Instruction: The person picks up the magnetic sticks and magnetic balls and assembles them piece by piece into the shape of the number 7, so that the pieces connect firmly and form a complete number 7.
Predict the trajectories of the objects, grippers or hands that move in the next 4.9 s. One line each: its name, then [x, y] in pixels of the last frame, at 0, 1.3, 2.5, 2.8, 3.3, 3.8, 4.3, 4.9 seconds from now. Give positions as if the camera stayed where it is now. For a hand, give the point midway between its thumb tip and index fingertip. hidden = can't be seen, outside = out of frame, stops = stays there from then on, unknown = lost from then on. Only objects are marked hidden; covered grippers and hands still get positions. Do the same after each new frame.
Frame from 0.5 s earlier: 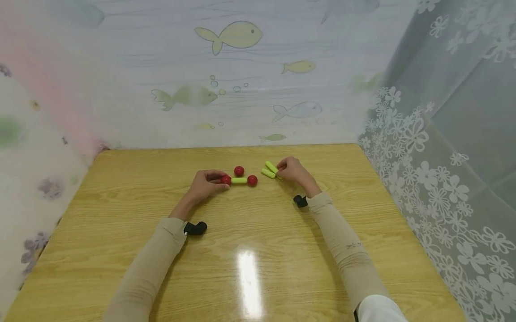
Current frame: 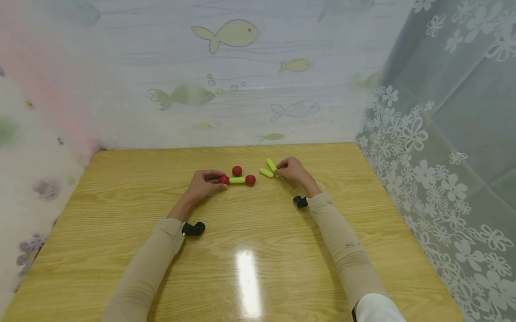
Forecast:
long yellow-green magnetic stick: [272, 167] [272, 165] [257, 192] [257, 193] stops
right hand: [273, 170] [271, 171] [257, 196] [256, 196] stops

